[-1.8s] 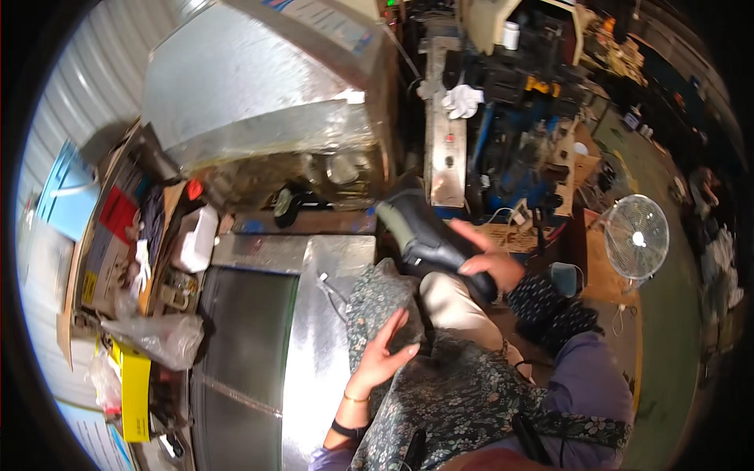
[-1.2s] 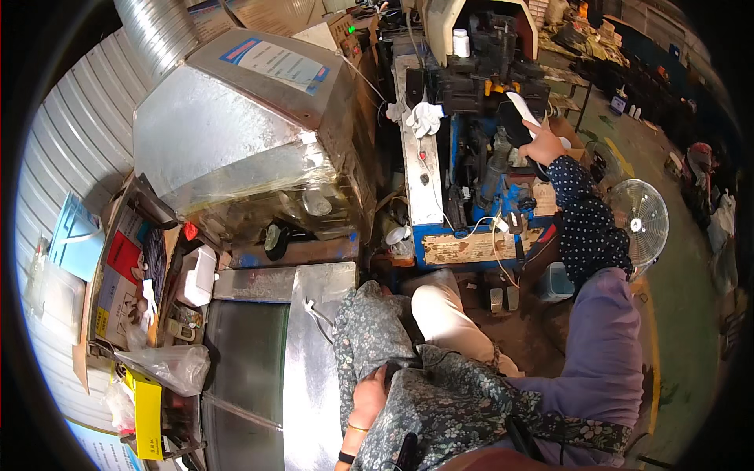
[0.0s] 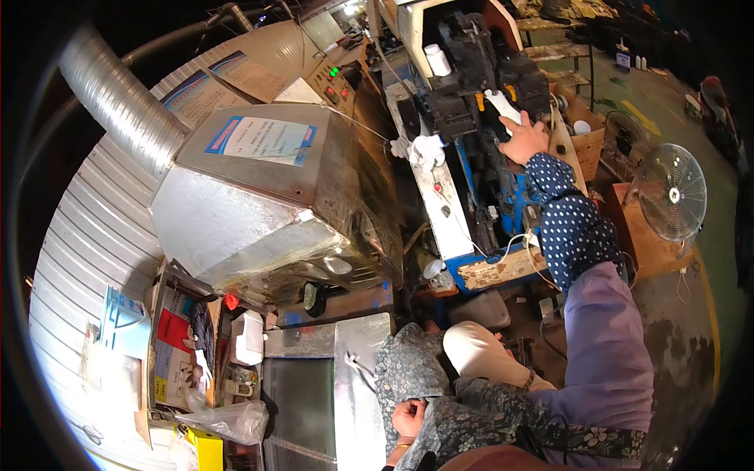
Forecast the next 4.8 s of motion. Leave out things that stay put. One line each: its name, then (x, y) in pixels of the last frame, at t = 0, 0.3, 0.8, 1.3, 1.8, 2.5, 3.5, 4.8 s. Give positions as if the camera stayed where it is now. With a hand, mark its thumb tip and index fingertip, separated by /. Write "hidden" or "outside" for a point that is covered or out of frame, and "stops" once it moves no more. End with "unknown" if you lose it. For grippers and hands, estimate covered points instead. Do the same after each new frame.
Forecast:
black shoe on a green last with white insole: (504, 113) (505, 107) (506, 105) (507, 104) (507, 103) (510, 98) (451, 254) (361, 290)
left hand: (424, 402)/(422, 408) (423, 402)/(420, 407) (425, 401)/(422, 406) (424, 401)/(422, 405) (425, 400)/(424, 405) (429, 398)/(427, 403) (414, 370)/(411, 361) (387, 412)/(372, 406)
right hand: (506, 148)/(504, 119) (507, 142)/(505, 112) (506, 141)/(505, 111) (505, 135)/(505, 107) (505, 130)/(507, 98) (506, 127)/(514, 94) (470, 320)/(480, 267) (379, 398)/(369, 392)

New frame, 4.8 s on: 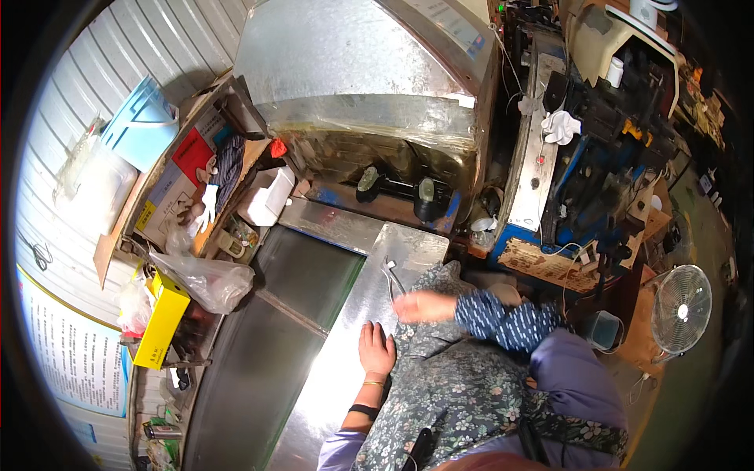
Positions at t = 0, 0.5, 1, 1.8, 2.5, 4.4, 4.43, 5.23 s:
right hand: (403, 321)/(391, 310) (603, 284)/(614, 273) (579, 277)/(578, 287) (586, 279)/(586, 284) (588, 278)/(589, 283) (593, 275)/(596, 282) stops

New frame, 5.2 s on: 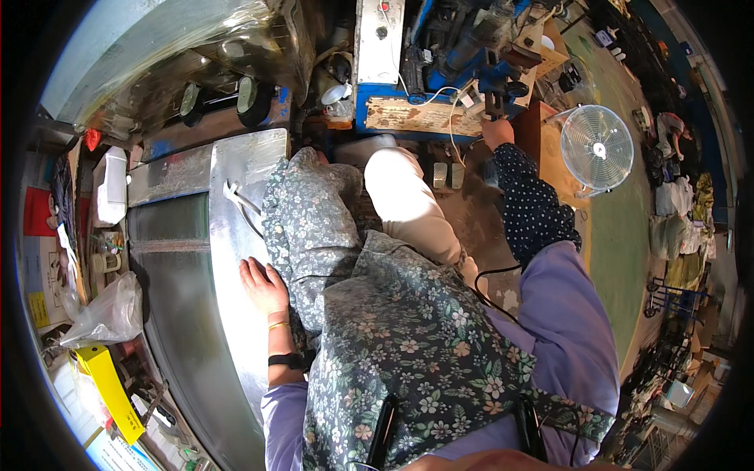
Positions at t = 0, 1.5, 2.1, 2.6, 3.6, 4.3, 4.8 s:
black shoe on a green last with white insole: hidden hidden hidden hidden outside (232, 444) (186, 363)
left hand: (266, 268)/(249, 260) (257, 267)/(241, 260) (261, 267)/(245, 259) (275, 303)/(254, 295) (273, 348)/(255, 349) (243, 424)/(254, 432) (244, 350)/(242, 336)
right hand: (484, 120)/(490, 129) (473, 118)/(475, 126) (468, 121)/(472, 129) (436, 128)/(439, 125) (377, 143)/(379, 137) (404, 148)/(406, 140) (260, 225)/(243, 199)

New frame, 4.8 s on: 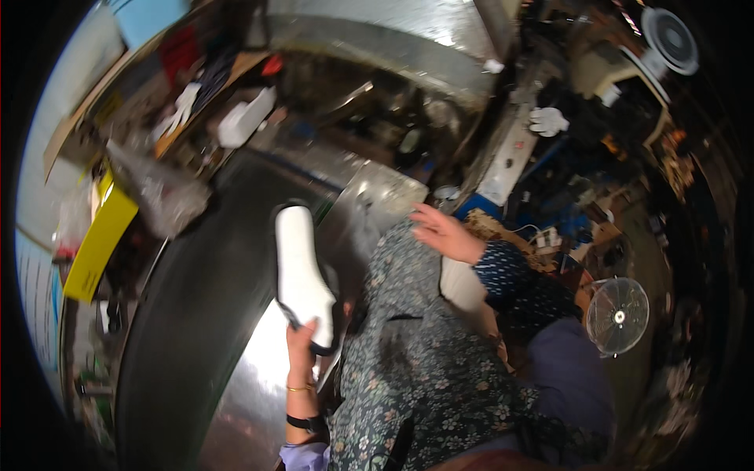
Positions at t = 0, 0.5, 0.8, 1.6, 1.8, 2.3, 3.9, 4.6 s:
black shoe on a green last with white insole: (303, 276) (461, 302) (444, 287) (434, 290) (441, 282) (431, 277) (608, 199) (626, 183)
left hand: (313, 320)/(310, 310) (438, 288)/(418, 244) (413, 260)/(399, 236) (425, 257)/(409, 242) (415, 243)/(416, 234) (405, 270)/(396, 282) (454, 316)/(454, 297) (425, 305)/(424, 302)
right hand: (420, 232)/(414, 207) (433, 271)/(428, 254) (436, 282)/(432, 283) (440, 293)/(436, 288) (438, 290)/(437, 280) (424, 279)/(427, 273) (596, 235)/(614, 209) (597, 199)/(610, 181)

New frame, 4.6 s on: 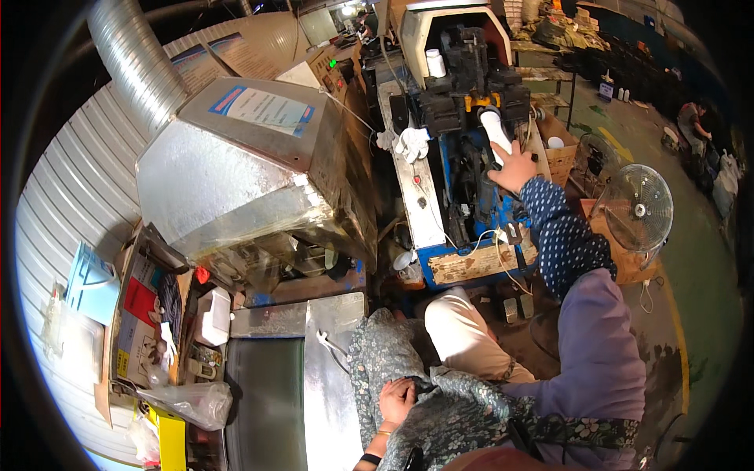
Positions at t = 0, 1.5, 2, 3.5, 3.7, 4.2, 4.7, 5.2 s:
black shoe on a green last with white insole: (496, 138) (485, 113) (487, 115) (491, 119) (497, 133) (420, 265) (416, 395) (317, 285)
left hand: (413, 388)/(413, 384) (413, 385)/(411, 385) (414, 386)/(411, 385) (415, 385)/(413, 384) (414, 384)/(413, 383) (386, 345)/(393, 336) (395, 380)/(388, 370) (335, 444)/(331, 442)
right hand: (496, 173)/(495, 143) (482, 137)/(485, 113) (482, 136)/(486, 112) (489, 143)/(504, 116) (502, 166)/(507, 131) (440, 325)/(449, 277) (420, 370)/(406, 365) (322, 297)/(323, 281)

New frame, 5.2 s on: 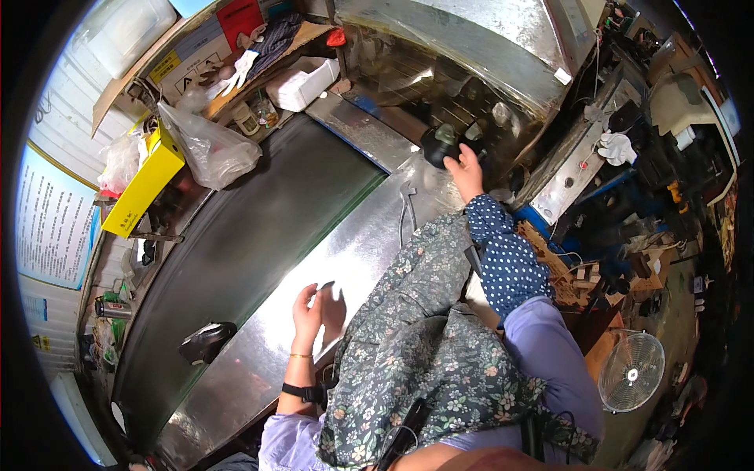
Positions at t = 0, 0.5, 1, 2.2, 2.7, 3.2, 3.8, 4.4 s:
black shoe on a green last with white insole: (442, 145) (437, 128) stops
black shoe on a green last with white insole: (207, 343) (209, 339) (214, 336) (240, 282) (453, 300) (465, 304) (456, 296) (452, 309)
left hand: (319, 293)/(315, 287) (199, 327)/(202, 349) (210, 348)/(187, 346) (249, 294)/(254, 289) (453, 299)/(436, 262) (457, 253)/(447, 245) (455, 248)/(453, 226) (445, 272)/(439, 254)
right hand: (446, 162)/(457, 149) (414, 294)/(410, 288) (420, 288)/(416, 283) (410, 277)/(406, 269) (473, 246)/(474, 239) (471, 242)/(470, 239) (464, 281)/(463, 281) (460, 280)/(452, 291)

